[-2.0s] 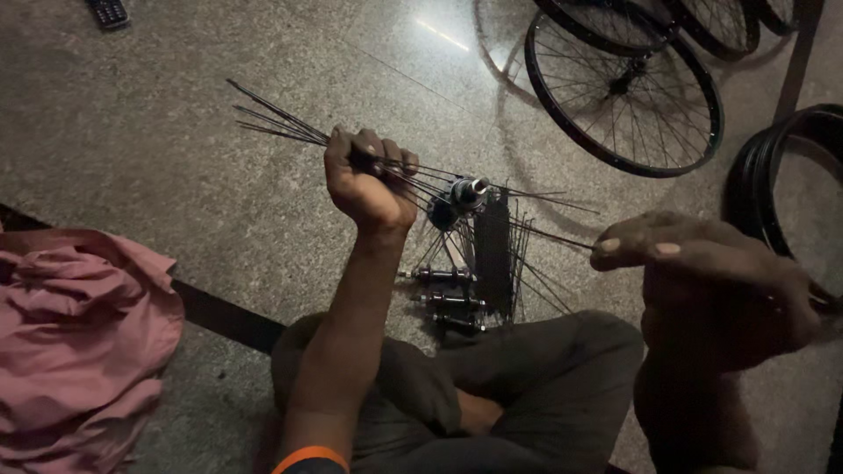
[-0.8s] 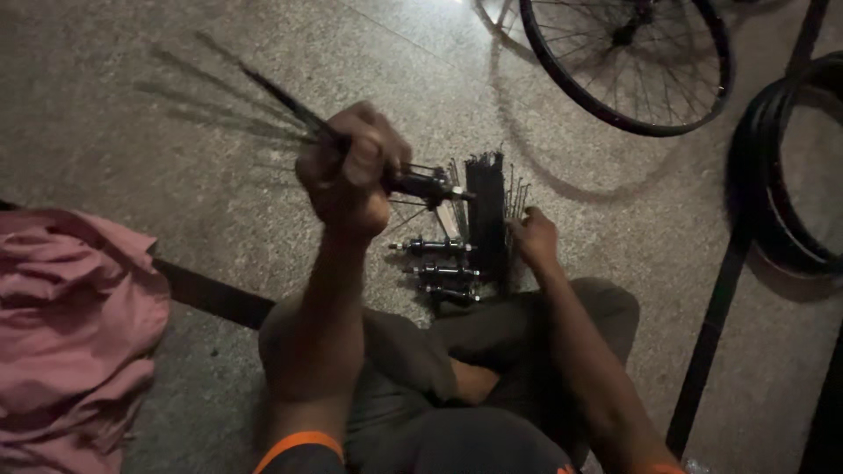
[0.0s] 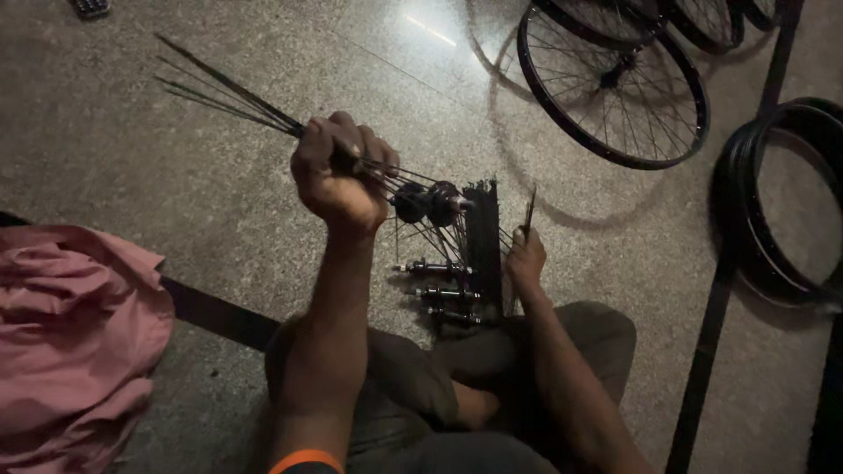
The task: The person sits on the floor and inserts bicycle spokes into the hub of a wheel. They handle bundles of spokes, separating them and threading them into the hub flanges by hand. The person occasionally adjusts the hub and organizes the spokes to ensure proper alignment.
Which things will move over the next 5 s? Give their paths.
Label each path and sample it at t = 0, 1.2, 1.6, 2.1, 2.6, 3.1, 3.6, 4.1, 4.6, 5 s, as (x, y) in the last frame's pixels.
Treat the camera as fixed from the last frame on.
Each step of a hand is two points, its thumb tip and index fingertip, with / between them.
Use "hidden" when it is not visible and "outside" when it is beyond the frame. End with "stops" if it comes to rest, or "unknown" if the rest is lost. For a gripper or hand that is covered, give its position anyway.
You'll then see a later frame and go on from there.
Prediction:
black wheel hub with threaded spokes: (427, 203) (485, 311) (471, 341) (472, 334) (481, 323) (494, 322) (496, 318) (505, 324) (498, 318) (494, 309)
handful of loose black spokes: (526, 237) (591, 290) (581, 323) (686, 347) (791, 364) (760, 466) (739, 470) (738, 428) (733, 407) (735, 378)
left hand: (311, 126)/(342, 154) (363, 201)/(392, 236) (324, 232)/(367, 271) (343, 214)/(380, 253) (374, 207)/(393, 243) (383, 207)/(402, 240) (384, 200)/(407, 236) (386, 205)/(411, 241) (377, 203)/(403, 239) (374, 200)/(395, 235)
right hand: (517, 227)/(519, 225) (590, 298)/(582, 293) (574, 326)/(577, 314) (694, 340)/(667, 331) (748, 353)/(750, 354) outside/(730, 430) outside/(682, 440) (717, 430)/(687, 404) (683, 401)/(658, 385) (697, 376)/(668, 364)

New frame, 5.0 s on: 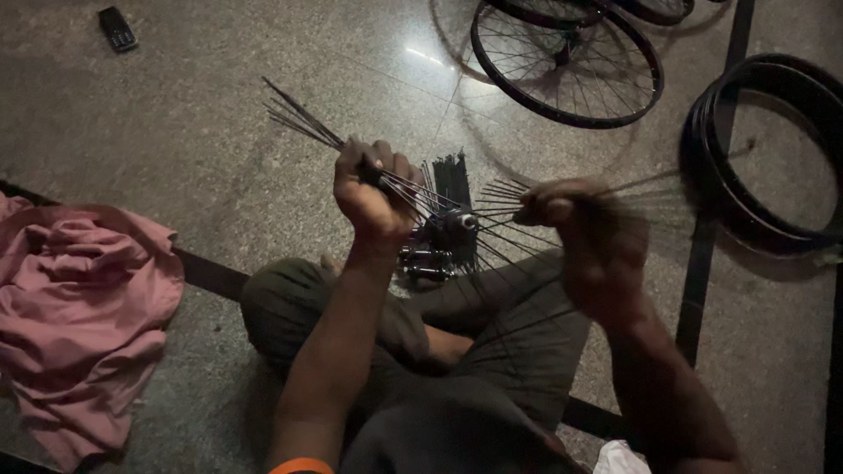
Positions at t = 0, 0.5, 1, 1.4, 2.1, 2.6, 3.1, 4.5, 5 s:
black wheel hub with threaded spokes: (452, 226) (451, 191) (424, 161) (407, 157) (410, 156) (407, 155) (404, 151) (400, 142) (399, 151)
handful of loose black spokes: (593, 205) (592, 158) (540, 102) (525, 81) (511, 83) (526, 109) (522, 106) (581, 77) (521, 130)
left hand: (350, 141)/(369, 170) (359, 96)/(379, 127) (320, 89)/(346, 115) (302, 91)/(329, 115) (303, 92)/(327, 116) (299, 97)/(325, 119) (293, 99)/(323, 122) (306, 97)/(333, 121) (302, 105)/(334, 126)
right hand: (562, 205)/(543, 202) (569, 151)/(547, 152) (515, 102)/(501, 101) (504, 82)/(485, 86) (490, 91)/(471, 94) (483, 106)/(475, 112) (509, 95)/(489, 111) (628, 109)/(565, 90) (518, 136)/(500, 118)

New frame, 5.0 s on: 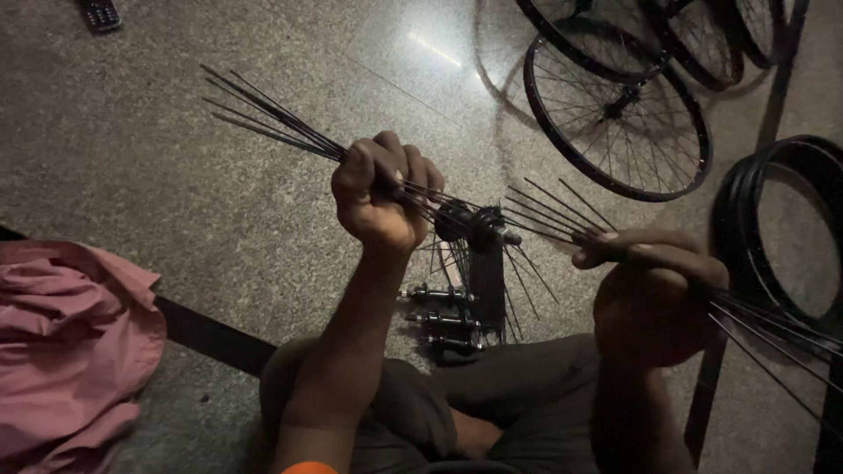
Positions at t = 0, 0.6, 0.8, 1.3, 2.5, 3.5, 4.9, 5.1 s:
black wheel hub with threaded spokes: (470, 225) (470, 227) (470, 221) (470, 219) (468, 221) (473, 219) (452, 204) (447, 203)
handful of loose black spokes: (672, 270) (583, 253) (654, 243) (654, 266) (588, 236) (624, 261) hidden hidden
left hand: (353, 152)/(387, 179) (353, 162)/(386, 175) (357, 139)/(384, 168) (356, 140)/(385, 167) (361, 136)/(385, 165) (359, 131)/(387, 163) (321, 118)/(351, 152) (317, 123)/(348, 155)
right hand: (667, 275)/(639, 242) (542, 239)/(530, 225) (604, 221)/(601, 204) (655, 265)/(629, 234) (555, 231)/(548, 225) (615, 263)/(581, 241) (536, 264)/(534, 263) (487, 263)/(495, 262)

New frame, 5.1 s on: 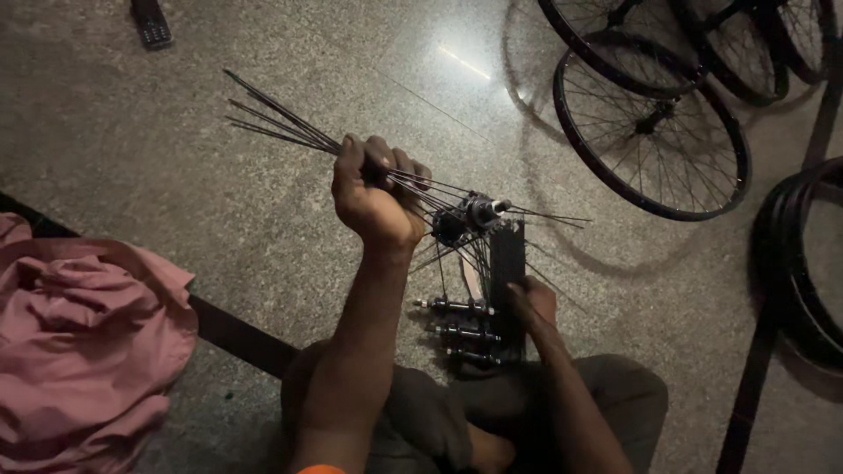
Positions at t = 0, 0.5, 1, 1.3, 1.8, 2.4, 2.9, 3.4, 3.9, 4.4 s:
black wheel hub with threaded spokes: (465, 220) (475, 261) (529, 328) (539, 355) (582, 388) (597, 353) (629, 328) (638, 328) (646, 310) (647, 323)
left hand: (343, 140)/(371, 171) (421, 158)/(439, 195) (590, 265)/(570, 293) (612, 303)/(590, 324) (688, 334)/(651, 341) (622, 309)/(612, 269) (551, 274)/(560, 248) (533, 283)/(523, 269) (530, 275)/(509, 288) (540, 269)/(543, 241)
right hand: (509, 281)/(517, 280) (627, 258)/(621, 255) (513, 247)/(503, 252) (512, 266)/(510, 266) (609, 258)/(572, 269) (668, 294)/(644, 282) (757, 302)/(727, 283) (772, 306)/(751, 286) (732, 271)/(716, 264) (769, 291)/(743, 278)

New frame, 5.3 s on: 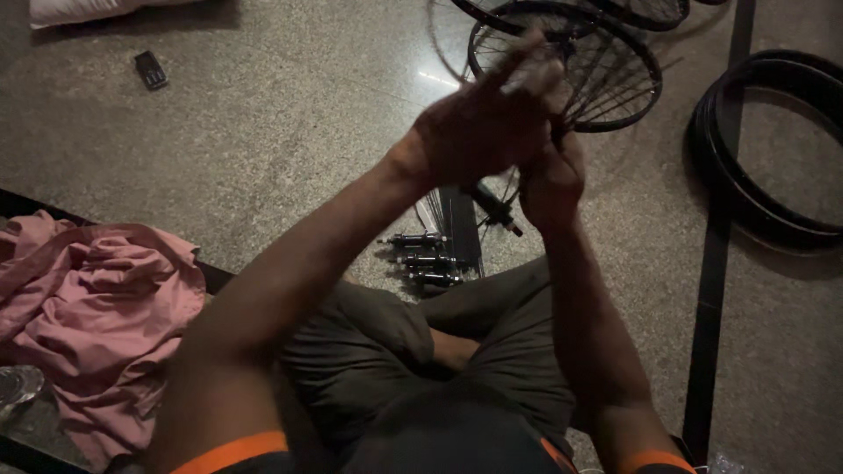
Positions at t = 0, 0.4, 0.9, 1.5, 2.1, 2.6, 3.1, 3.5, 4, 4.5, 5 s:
black wheel hub with threaded spokes: (489, 203) (482, 197) (495, 189) (493, 196) (482, 185) (490, 181) (489, 184) (475, 214) (426, 195) (413, 179) (409, 186)
left hand: (536, 104)/(516, 110) (470, 187)/(468, 175) (440, 203)/(454, 193) (415, 175)/(427, 181) (474, 233)/(471, 219) (468, 225)/(462, 220) (460, 198)/(453, 206) (474, 184)/(465, 179) (448, 125)/(443, 107) (431, 110)/(430, 100) (426, 100)/(431, 100)
right hand: (538, 135)/(518, 122) (554, 109)/(529, 100) (626, 99)/(586, 89) (615, 112)/(578, 97) (606, 114)/(575, 96) (588, 108)/(563, 91) (557, 97)/(539, 88) (507, 94)/(485, 99) (423, 127)/(448, 88) (435, 220)/(431, 206) (473, 153)/(471, 162)

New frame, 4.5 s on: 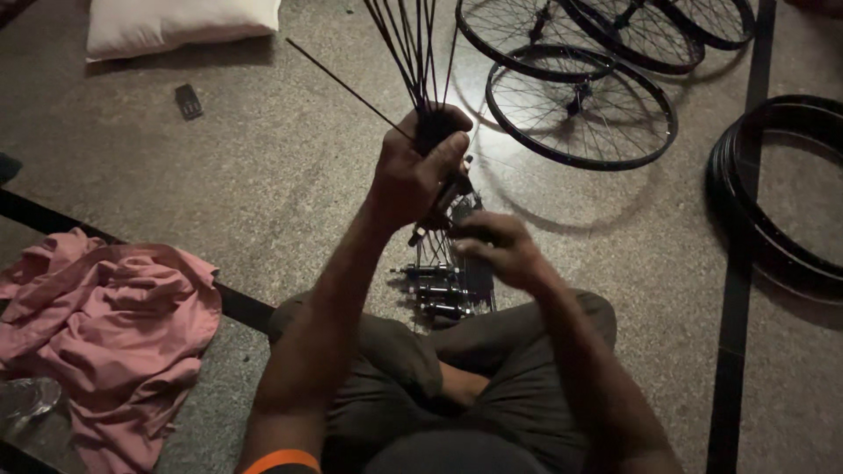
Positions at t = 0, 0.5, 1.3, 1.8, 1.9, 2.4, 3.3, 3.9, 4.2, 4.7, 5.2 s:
black wheel hub with threaded spokes: (441, 204) (439, 212) (475, 215) (448, 224) (448, 224) (479, 234) (515, 260) (665, 299) (658, 342) (685, 339) (709, 338)
left hand: (463, 139)/(462, 128) (459, 129)/(463, 128) (496, 115)/(503, 131) (458, 157)/(477, 147) (468, 158)/(484, 147) (497, 152)/(512, 137) (583, 132)/(578, 149) (627, 178)/(628, 187) (597, 258)/(595, 258) (595, 266)/(577, 264) (492, 218)/(479, 211)
right hand: (460, 244)/(456, 229) (502, 181)/(499, 189) (454, 228)/(440, 214) (497, 248)/(492, 231) (527, 227)/(524, 230) (524, 143)/(526, 119) (465, 309)/(464, 252) (660, 367)/(685, 352) (679, 397)/(707, 382) (713, 394)/(761, 393) (679, 331)/(732, 323)

